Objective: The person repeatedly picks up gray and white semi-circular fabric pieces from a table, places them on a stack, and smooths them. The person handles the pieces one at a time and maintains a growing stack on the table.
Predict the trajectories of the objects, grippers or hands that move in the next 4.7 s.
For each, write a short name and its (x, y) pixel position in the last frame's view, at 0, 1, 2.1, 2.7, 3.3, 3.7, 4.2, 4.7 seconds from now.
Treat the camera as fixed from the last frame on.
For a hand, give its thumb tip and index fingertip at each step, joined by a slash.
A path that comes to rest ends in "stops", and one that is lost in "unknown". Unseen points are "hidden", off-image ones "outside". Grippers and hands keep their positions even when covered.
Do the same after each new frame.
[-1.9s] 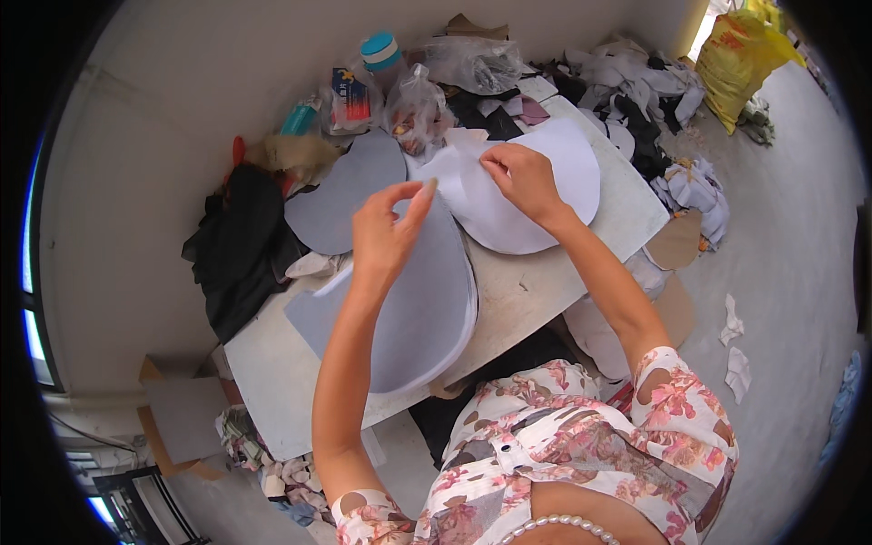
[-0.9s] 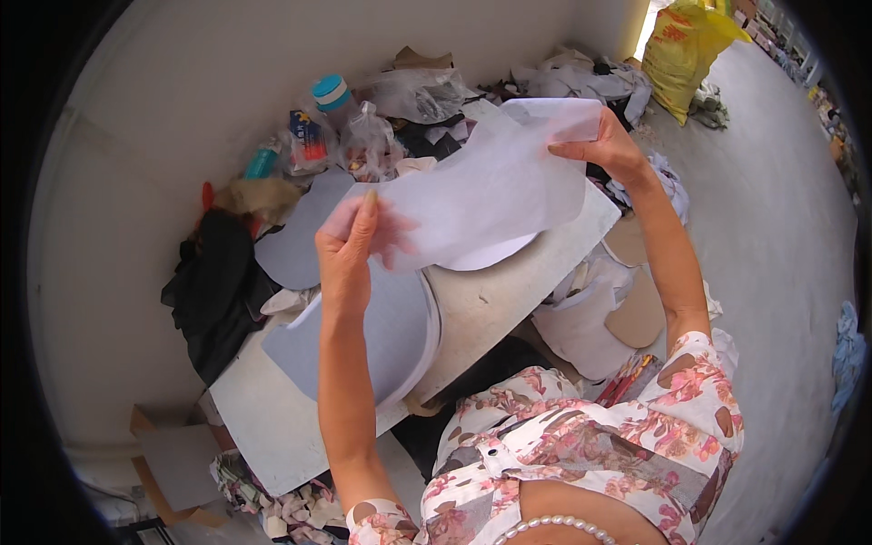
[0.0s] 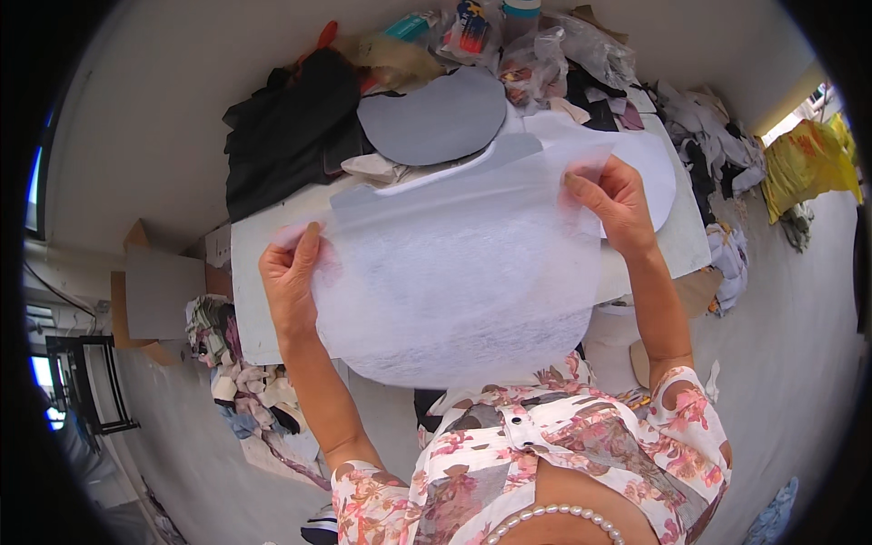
thin white semicircular fabric piece: (456, 270) (450, 250) (478, 244) (461, 263) (455, 251) stops
gray semicircular fabric piece: (436, 120) (436, 120) (436, 120) (436, 120) (438, 126) (443, 130) (418, 120) (430, 111)
left hand: (313, 229)/(315, 226) (371, 234)/(344, 199) (436, 268)/(423, 218) (442, 273)/(430, 220) (408, 243)/(391, 197) (328, 157)/(336, 156) (367, 83)/(369, 81) (364, 136)/(359, 89)
right hand: (569, 183)/(564, 177) (509, 195)/(512, 136) (542, 173)/(554, 172) (491, 234)/(483, 177) (385, 122)/(395, 113) (391, 105)/(394, 104) (385, 93)/(367, 75) (512, 67)/(508, 55)

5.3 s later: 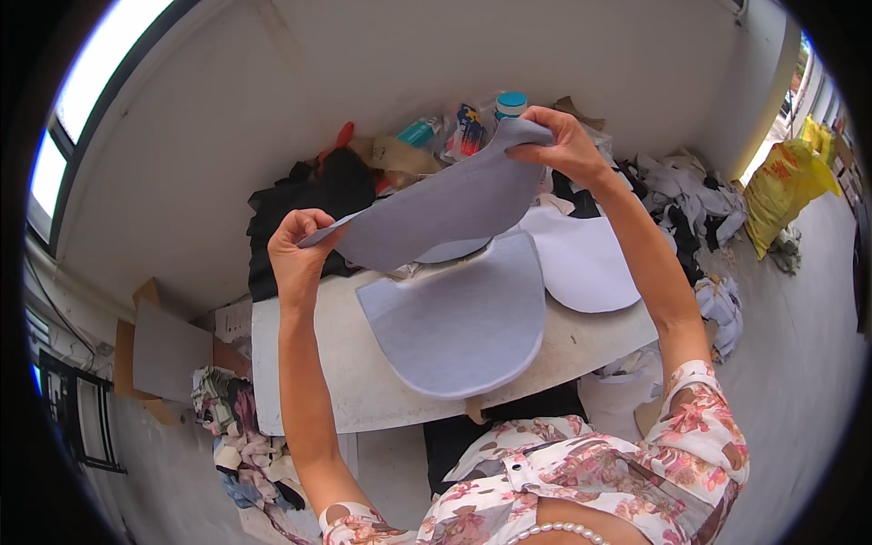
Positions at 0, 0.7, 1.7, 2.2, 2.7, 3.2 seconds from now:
gray semicircular fabric piece: (443, 211) (416, 250) (453, 325) (454, 323) (458, 331) (472, 314)
left hand: (341, 228)/(316, 238) (289, 264)/(287, 253) (361, 293)/(362, 296) (363, 290)/(351, 288) (425, 331)/(415, 294) (398, 295)/(388, 265)
right hand: (512, 155)/(514, 141) (560, 150)/(543, 149) (518, 239)/(521, 250) (516, 240)/(527, 224) (478, 320)/(466, 279) (540, 241)/(546, 240)

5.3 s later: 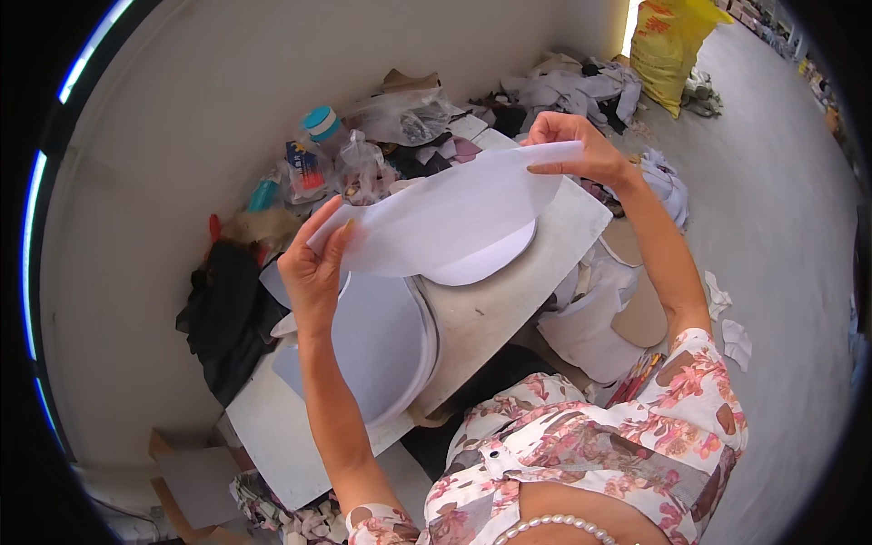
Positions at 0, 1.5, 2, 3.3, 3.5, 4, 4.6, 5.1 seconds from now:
thin white semicircular fabric piece: (450, 218) (362, 367) (351, 374) (372, 361) (381, 367) (373, 366) stops
gray semicircular fabric piece: (279, 277) (279, 277) (279, 277) (279, 277) (279, 277) (301, 280) (310, 275) (282, 288)
left hand: (348, 227)/(337, 199) (290, 369)/(295, 377) (313, 383)/(288, 365) (364, 379)/(341, 348) (371, 382)/(344, 349) (362, 383)/(332, 349) (253, 313)/(264, 310) (237, 281)/(235, 276)
right hand: (533, 172)/(546, 153) (402, 264)/(412, 263) (381, 313)/(351, 272) (383, 277)/(367, 240) (387, 323)/(357, 286) (292, 290)/(295, 278) (275, 267)/(277, 262) (289, 261)/(277, 253)

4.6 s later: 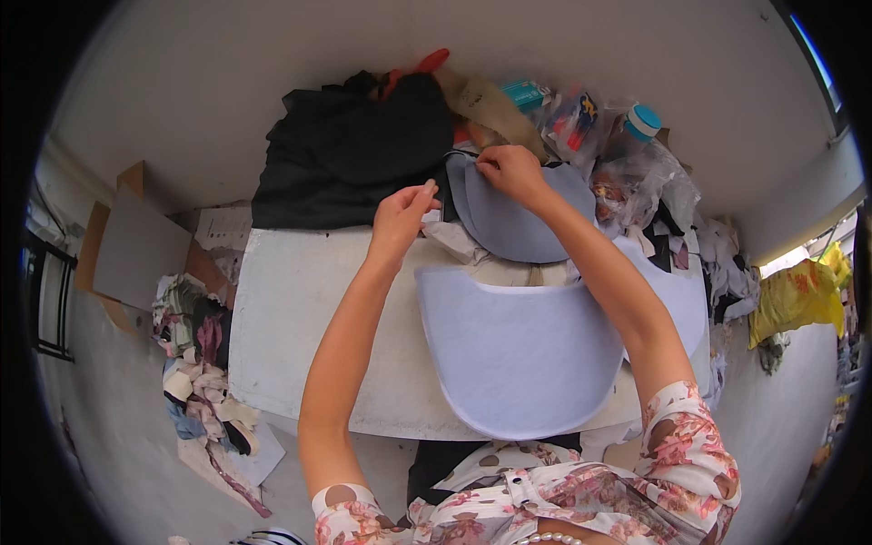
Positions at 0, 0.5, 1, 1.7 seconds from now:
gray semicircular fabric piece: (518, 215) (525, 213) (548, 196) (536, 363)
left hand: (436, 186)/(437, 191) (493, 155)/(488, 145) (409, 141)/(419, 137) (387, 303)/(399, 284)
right hand: (480, 169)/(481, 164) (537, 193)/(520, 169) (656, 194)/(643, 178) (673, 297)/(650, 291)

